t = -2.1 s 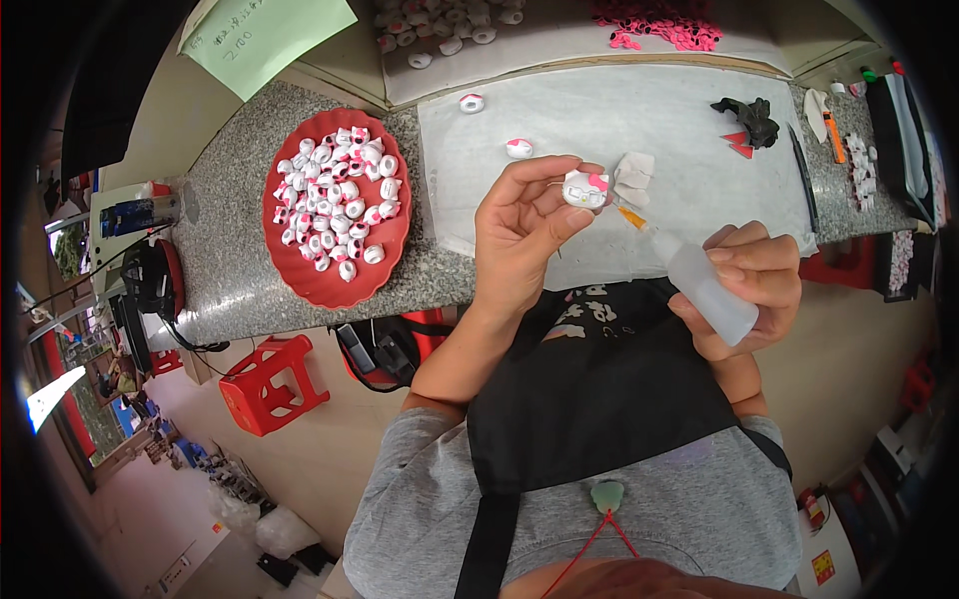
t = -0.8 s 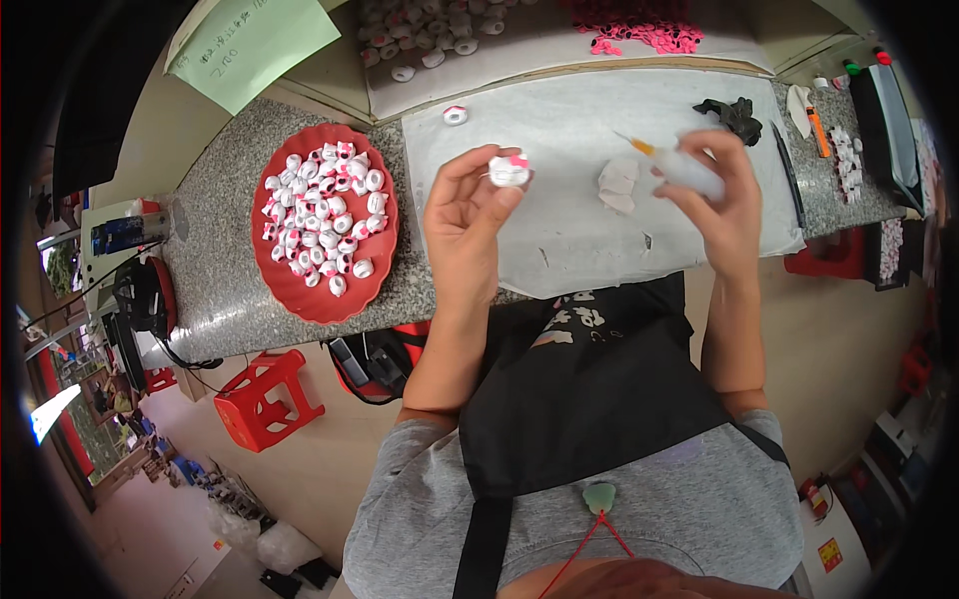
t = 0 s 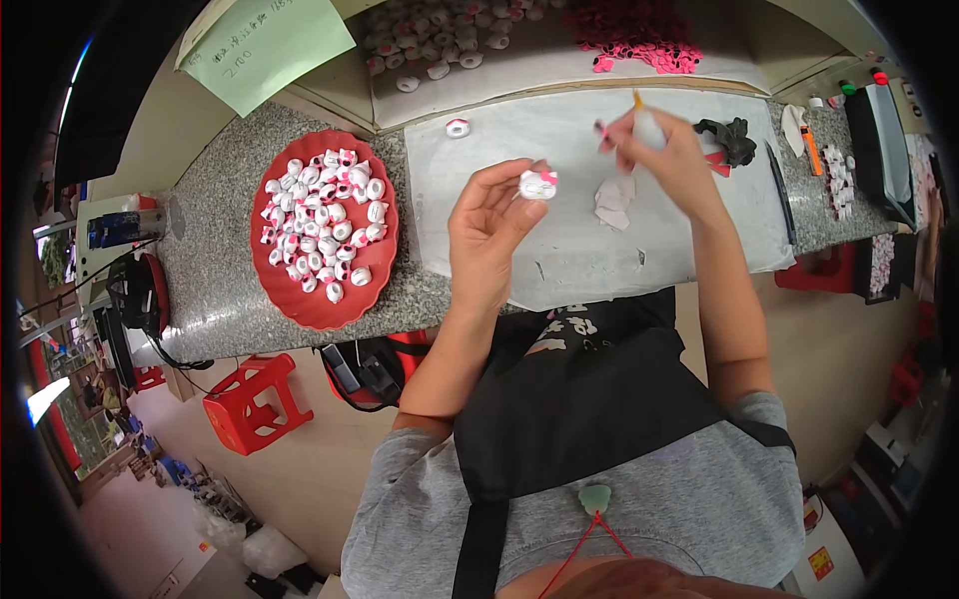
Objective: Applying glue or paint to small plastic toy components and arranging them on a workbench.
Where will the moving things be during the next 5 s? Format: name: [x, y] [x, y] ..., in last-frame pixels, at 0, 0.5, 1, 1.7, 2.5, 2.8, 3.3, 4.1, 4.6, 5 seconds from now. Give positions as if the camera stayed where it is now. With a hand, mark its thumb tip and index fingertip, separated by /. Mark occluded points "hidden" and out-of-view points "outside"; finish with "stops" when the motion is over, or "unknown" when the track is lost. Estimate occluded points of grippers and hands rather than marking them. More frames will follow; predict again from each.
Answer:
glue bottle with orange nozzle: [649, 129] [675, 192] [660, 219] [646, 232] [648, 235] [645, 232] [628, 208] [687, 198] [730, 260] [687, 298]
white cat toy head: [538, 184] [576, 203] [585, 213] [596, 236] [595, 233] [591, 238] [519, 176] [486, 154] [468, 144] [468, 144]
white cat toy head: hidden hidden hidden hidden hidden hidden hidden hidden [568, 192] [574, 213]
tiny pink toy sunglasses: [604, 133] [611, 195] [588, 223] [585, 244] [586, 241] [584, 247] hidden hidden hidden hidden
left hand: [547, 206]/[528, 163] [578, 225]/[566, 181] [579, 232]/[573, 190] [582, 251]/[583, 214] [583, 250]/[582, 211] [586, 251]/[583, 215] [536, 192]/[528, 167] [476, 64]/[476, 47] [568, 210]/[556, 163] [575, 238]/[561, 185]
right hand: [622, 132]/[618, 129] [630, 196]/[631, 193] [610, 227]/[616, 219] [598, 253]/[598, 217] [603, 247]/[600, 213] [605, 251]/[599, 220] [593, 217]/[585, 180] [682, 215]/[680, 181] [707, 267]/[747, 241] [638, 314]/[702, 280]

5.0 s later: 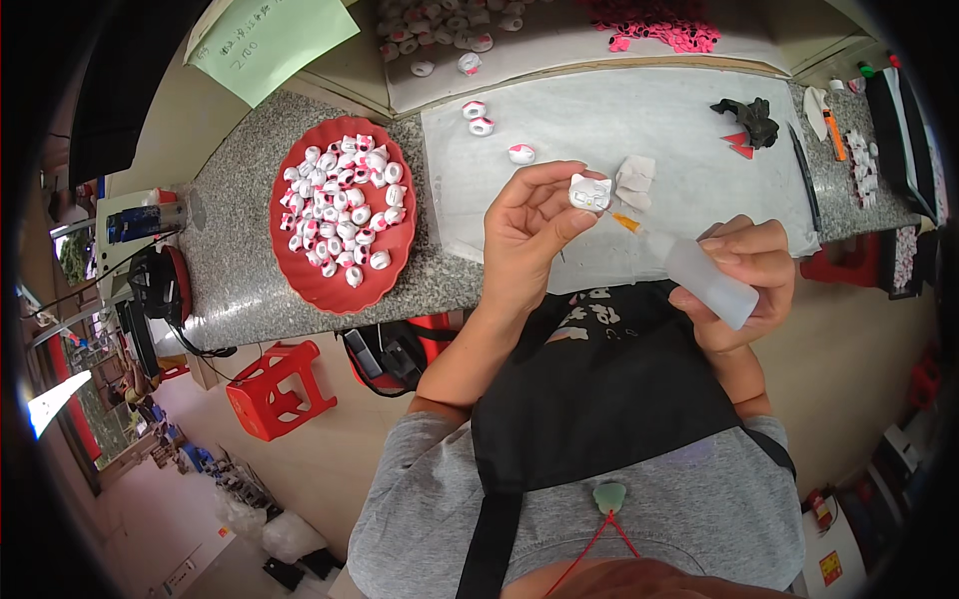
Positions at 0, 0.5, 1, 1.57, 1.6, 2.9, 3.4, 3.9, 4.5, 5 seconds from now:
glue bottle with orange nozzle: [706, 279] [706, 279] [699, 279] [701, 268] [702, 265] [684, 175] [696, 206] [683, 198] [671, 220] [671, 221]
white cat toy head: [589, 192] [588, 196] [592, 200] [592, 197] [591, 195] [619, 183] [605, 190] [606, 195] [619, 222] [619, 223]
tiny pink toy sunglasses: hidden hidden hidden hidden hidden hidden [623, 212] [609, 209] [624, 234] [623, 235]
left hand: [590, 217]/[576, 164] [589, 218]/[576, 168] [595, 224]/[581, 174] [596, 222]/[585, 174] [594, 221]/[584, 173] [617, 206]/[610, 159] [601, 209]/[596, 171] [609, 219]/[603, 176] [606, 237]/[610, 204] [607, 238]/[611, 206]
right hand: [655, 296]/[720, 259] [662, 298]/[719, 262] [649, 295]/[714, 264] [657, 283]/[715, 250] [660, 279]/[717, 247] [638, 182]/[639, 171] [645, 217]/[652, 205] [632, 212]/[643, 199] [622, 243]/[621, 205] [623, 243]/[622, 206]

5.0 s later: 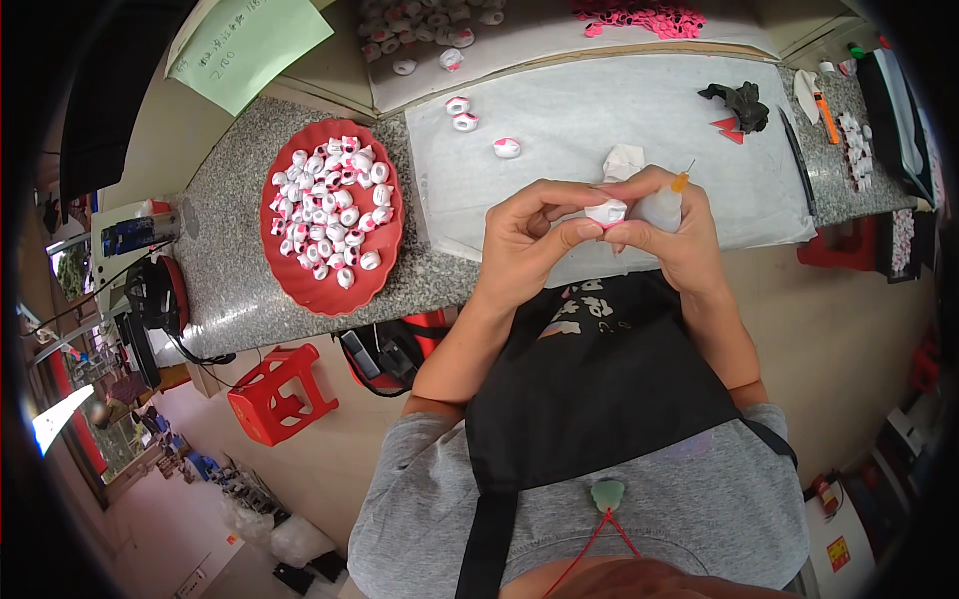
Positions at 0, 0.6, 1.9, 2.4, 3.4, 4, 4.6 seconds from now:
glue bottle with orange nozzle: [659, 208] [662, 206] [870, 139] [882, 134] [706, 250] [700, 257] [695, 264]
white cat toy head: [451, 58] [451, 58] [451, 58] [447, 54] [565, 176] stops
left hand: [594, 228]/[596, 196] [601, 227]/[598, 188] [435, 84]/[423, 67] [459, 64]/[452, 44] [571, 203]/[544, 148] [572, 201]/[547, 147] [578, 204]/[554, 154]
right hand: [611, 233]/[608, 195] [620, 225]/[608, 187] [862, 130]/[872, 133] [870, 126]/[882, 128] [662, 268]/[720, 227] [653, 273]/[712, 236] [649, 278]/[708, 244]

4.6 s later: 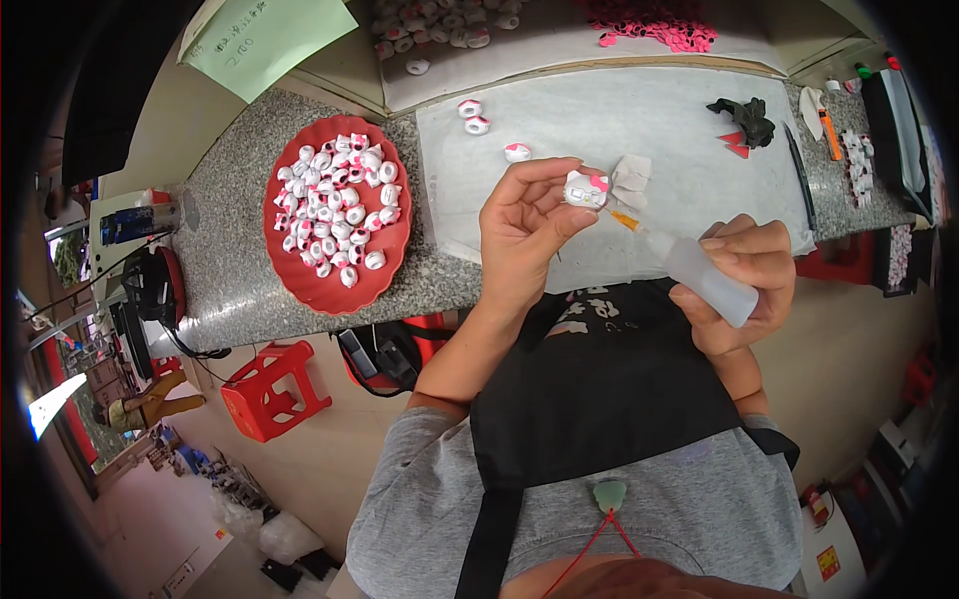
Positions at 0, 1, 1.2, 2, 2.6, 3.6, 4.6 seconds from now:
glue bottle with orange nozzle: [704, 277] [706, 166] [661, 70] [691, 175] [674, 191] [673, 214] [685, 171]
white cat toy head: [586, 189] [516, 161] [487, 159] [581, 163] [610, 179] [622, 202] [593, 181]
tiny pink toy sunglasses: hidden hidden hidden [632, 176] [628, 191] [621, 214] [603, 189]
left hand: [591, 213]/[570, 162] [531, 186]/[502, 140] [502, 182]/[469, 142] [586, 188]/[567, 145] [607, 204]/[600, 162] [606, 221]/[609, 183] [594, 194]/[585, 168]
right hand: [659, 288]/[718, 258] [685, 175]/[706, 149] [646, 77]/[649, 63] [648, 177]/[648, 172] [630, 196]/[639, 182] [626, 222]/[620, 184] [651, 180]/[652, 152]

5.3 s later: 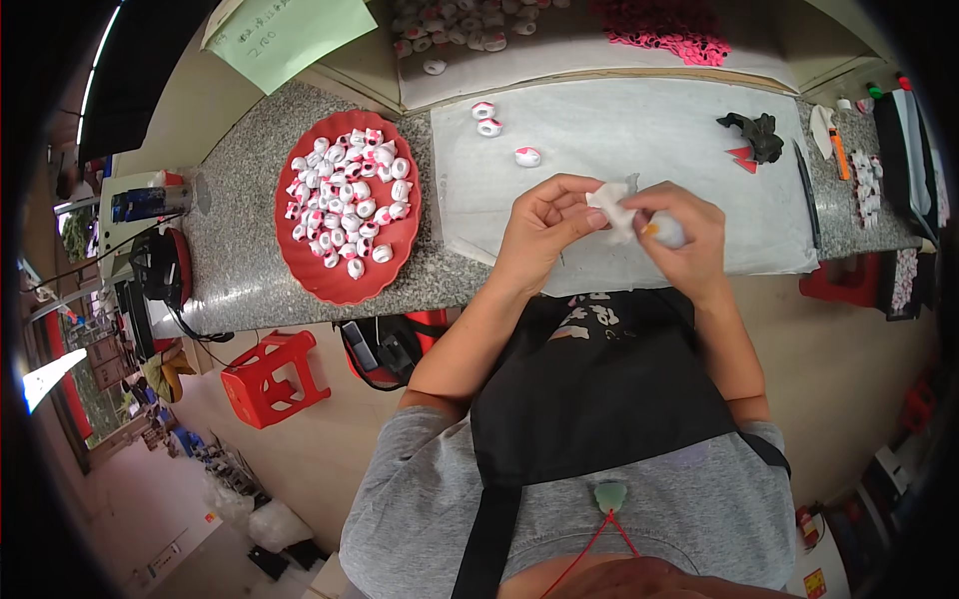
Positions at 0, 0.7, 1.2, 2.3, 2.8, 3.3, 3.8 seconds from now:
glue bottle with orange nozzle: [667, 229] [718, 196] [744, 227] [709, 281] [707, 281] [700, 280] [692, 114]
white cat toy head: [598, 199] [552, 134] stops
white cat toy head: hidden hidden [585, 172] hidden [608, 197] [609, 199] [510, 160]
tiny pink toy sunglasses: [579, 162] [556, 137] stops
crumpled white tissue: [616, 210] [672, 192] stops
left hand: [597, 209]/[596, 184] [501, 53]/[498, 31] [591, 193]/[582, 152] unknown
right hand: [645, 214]/[639, 199] [710, 209]/[713, 173] [727, 240]/[759, 206] [667, 292]/[729, 269] [665, 296]/[728, 271] [658, 295]/[717, 266] [678, 123]/[683, 101]

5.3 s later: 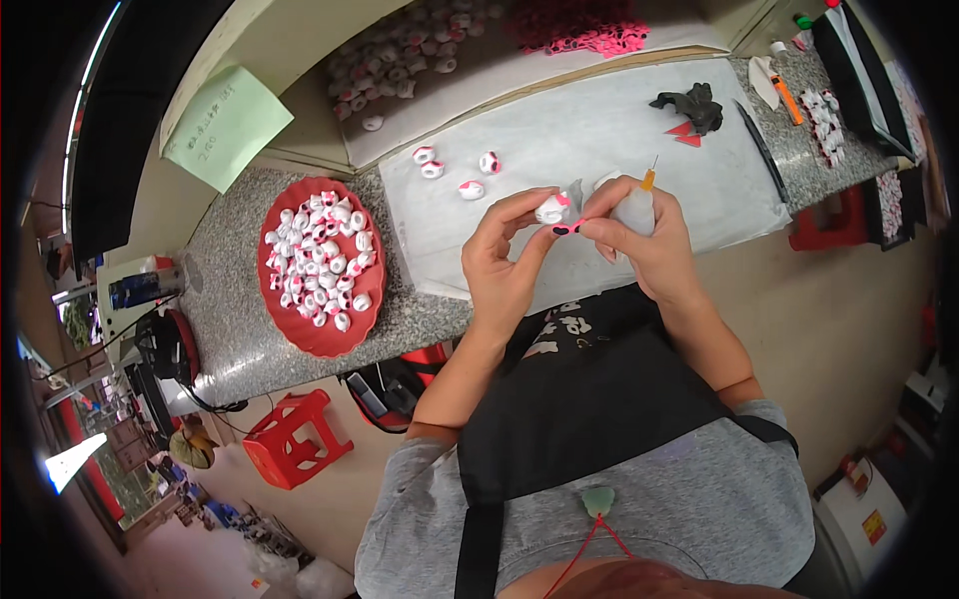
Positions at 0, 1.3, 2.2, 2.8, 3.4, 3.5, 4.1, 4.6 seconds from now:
glue bottle with orange nozzle: [635, 211] [614, 234] [612, 232] [629, 196] [591, 244] [598, 240] [686, 187] [661, 198]
white cat toy head: [553, 208] [557, 243] [553, 240] [532, 218] [530, 214] [531, 219] [486, 190] [457, 173]
tiny pink toy sunglasses: [566, 229] [559, 254] [555, 251] [544, 223] hidden hidden hidden hidden
crumpled white tissue: [607, 181] [607, 181] [607, 181] [607, 181] [543, 218] [548, 216] [615, 181] [615, 181]
left hand: [553, 228]/[538, 193] [553, 263]/[550, 229] [553, 257]/[545, 221] [534, 232]/[527, 202] [538, 231]/[530, 203] [541, 231]/[536, 204] [490, 159]/[471, 143] [468, 79]/[464, 64]
right hand: [591, 225]/[597, 218] [572, 255]/[563, 221] [572, 253]/[561, 221] [592, 209]/[587, 184] [555, 232]/[553, 221] [559, 234]/[559, 223] [658, 185]/[668, 162] [656, 215]/[654, 177]

